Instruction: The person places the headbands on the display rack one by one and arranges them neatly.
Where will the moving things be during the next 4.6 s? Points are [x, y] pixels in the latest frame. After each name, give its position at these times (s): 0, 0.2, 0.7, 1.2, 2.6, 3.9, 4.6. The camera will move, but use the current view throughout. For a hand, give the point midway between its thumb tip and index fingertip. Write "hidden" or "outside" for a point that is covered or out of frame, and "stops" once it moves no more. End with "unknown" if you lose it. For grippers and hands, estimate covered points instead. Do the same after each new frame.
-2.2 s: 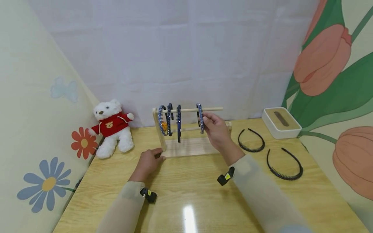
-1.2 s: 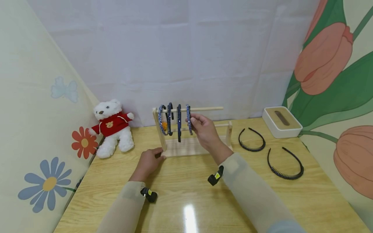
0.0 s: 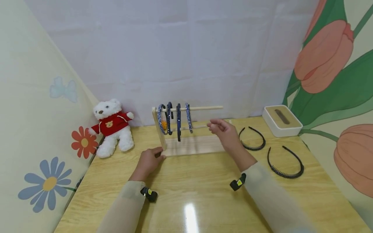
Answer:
black toothed headband: [288, 175] [288, 175] [288, 175] [288, 175] [277, 137] [221, 114] [202, 117]
right hand: [197, 123] [211, 134] [256, 157] [273, 175] [264, 131] [211, 108] [191, 111]

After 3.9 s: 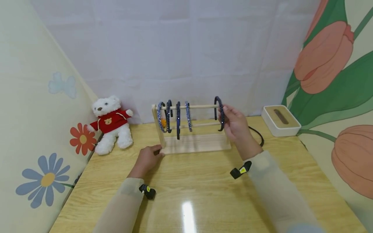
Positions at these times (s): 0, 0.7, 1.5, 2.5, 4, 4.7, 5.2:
black toothed headband: [221, 113] [202, 116] [200, 117] stops
right hand: [211, 107] [191, 109] [188, 109] [189, 110] [189, 110] [204, 117] [239, 141]

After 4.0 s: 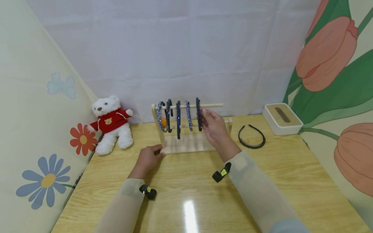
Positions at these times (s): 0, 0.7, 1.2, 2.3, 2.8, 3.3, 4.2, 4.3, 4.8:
black toothed headband: [253, 146] [253, 146] [253, 146] [246, 143] [252, 133] [254, 109] [221, 114] [219, 115] [213, 114]
right hand: [189, 109] [204, 116] [240, 140] [239, 144] [243, 127] [243, 103] [209, 108] [207, 109] [200, 108]

